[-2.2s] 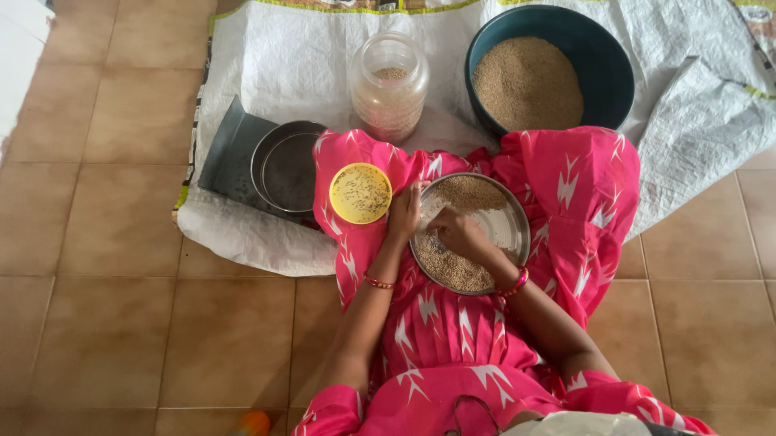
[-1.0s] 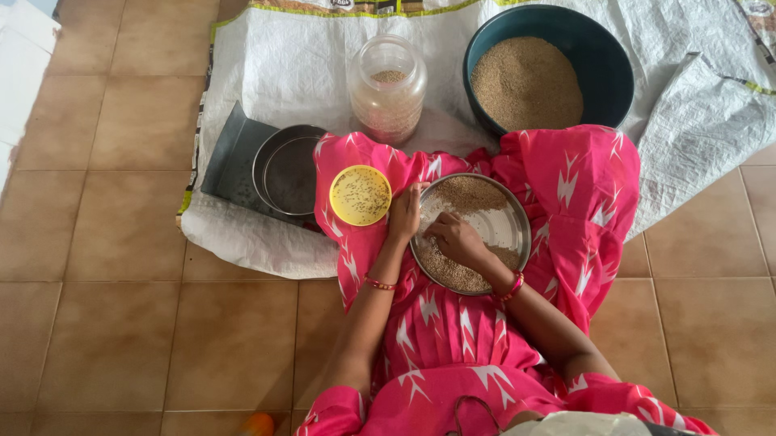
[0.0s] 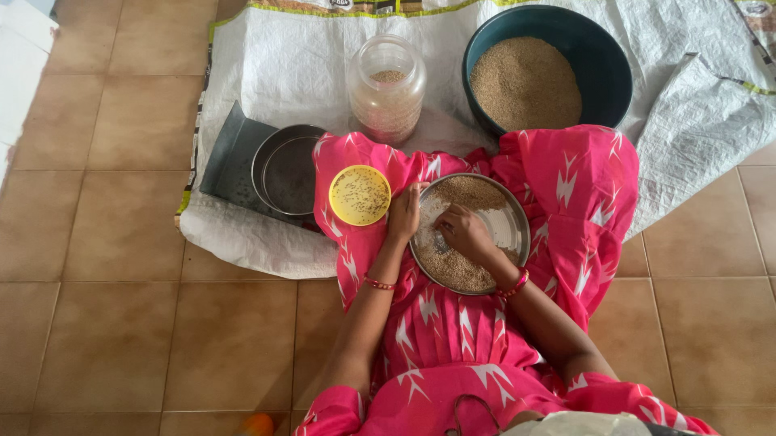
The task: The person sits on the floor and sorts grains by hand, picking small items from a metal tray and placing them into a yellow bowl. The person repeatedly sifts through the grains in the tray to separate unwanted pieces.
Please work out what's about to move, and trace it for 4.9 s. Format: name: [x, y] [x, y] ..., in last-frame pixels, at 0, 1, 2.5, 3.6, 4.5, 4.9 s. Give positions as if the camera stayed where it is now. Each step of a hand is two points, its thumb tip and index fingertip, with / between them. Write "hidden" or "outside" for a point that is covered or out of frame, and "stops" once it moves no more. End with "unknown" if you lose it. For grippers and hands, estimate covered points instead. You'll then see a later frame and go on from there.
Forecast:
right hand: [439, 228]/[438, 226] [445, 223]/[426, 218] [447, 218]/[434, 221] [436, 238]/[430, 240] [446, 221]/[439, 223] [435, 227]/[437, 227]

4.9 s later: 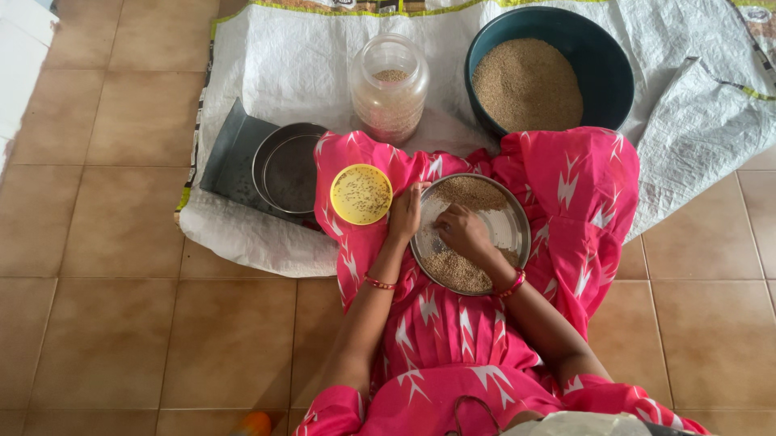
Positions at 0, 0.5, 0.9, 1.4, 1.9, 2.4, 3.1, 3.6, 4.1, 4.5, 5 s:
right hand: [436, 228]/[438, 228] [431, 232]/[436, 230] [430, 205]/[433, 207] [394, 192]/[391, 190] [460, 230]/[458, 227] [450, 228]/[455, 227] [403, 201]/[404, 199] [426, 195]/[428, 194] [446, 228]/[445, 227] stops

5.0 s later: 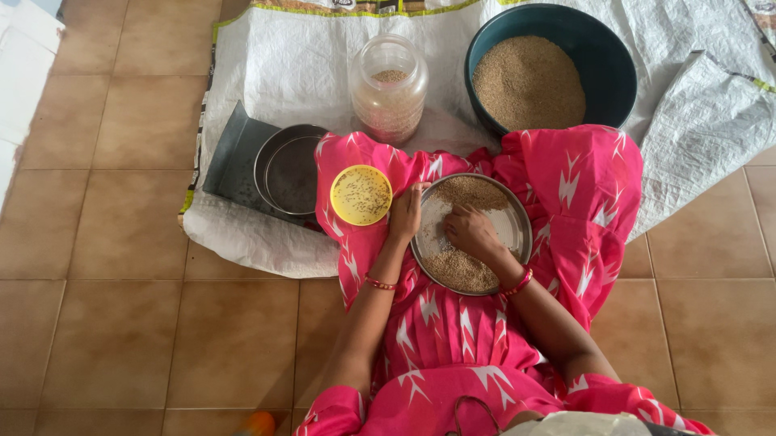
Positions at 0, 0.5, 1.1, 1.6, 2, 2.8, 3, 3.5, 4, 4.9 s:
right hand: [448, 227]/[448, 226] [447, 229]/[448, 232] [388, 204]/[390, 200] [435, 191]/[429, 191] [447, 241]/[433, 244] [440, 211]/[444, 207] [434, 213]/[439, 207] [438, 207]/[439, 209] [453, 201]/[453, 205] [395, 187]/[398, 183]

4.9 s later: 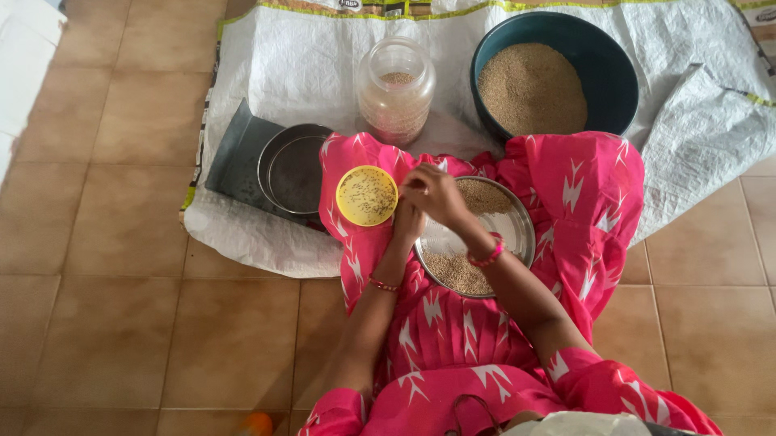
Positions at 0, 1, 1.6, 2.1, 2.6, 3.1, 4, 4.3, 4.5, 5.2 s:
right hand: [403, 188]/[406, 184] [492, 236]/[484, 230] [477, 235]/[473, 223] [471, 227]/[467, 221] [456, 240]/[442, 232] [448, 235]/[429, 238] [457, 254]/[438, 258] [476, 217]/[469, 213] [475, 225]/[460, 215] [452, 225]/[441, 228]

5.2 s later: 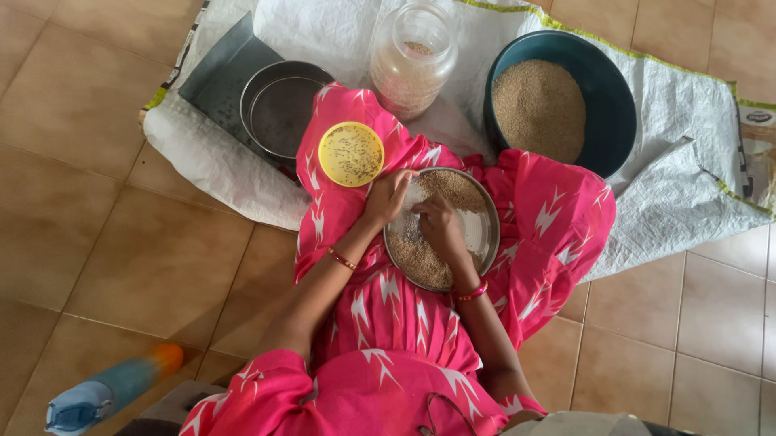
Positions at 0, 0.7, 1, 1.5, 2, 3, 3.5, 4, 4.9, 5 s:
right hand: [425, 211]/[413, 211] [413, 217]/[418, 215] [412, 221]/[419, 217] [410, 218]/[415, 219] [397, 180]/[398, 179] [412, 232]/[399, 231] [423, 224]/[411, 220] [420, 230]/[415, 230] [410, 229]/[415, 226] [407, 227]/[414, 225]

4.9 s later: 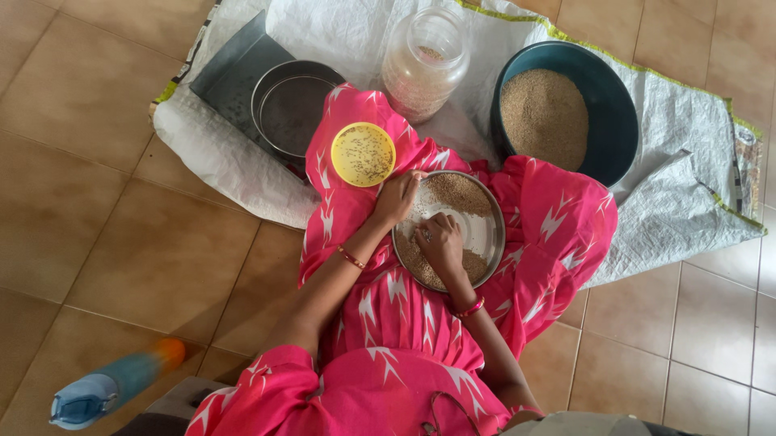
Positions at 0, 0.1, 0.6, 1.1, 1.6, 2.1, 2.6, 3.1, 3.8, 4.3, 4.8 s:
right hand: [419, 231]/[424, 228] [416, 229]/[423, 227] [417, 188]/[424, 192] [424, 162]/[425, 160] [436, 223]/[429, 219] [437, 221]/[425, 215] [437, 221]/[427, 219] [436, 219]/[430, 217] [427, 213]/[433, 214] [429, 198]/[431, 197] [391, 158]/[385, 152]

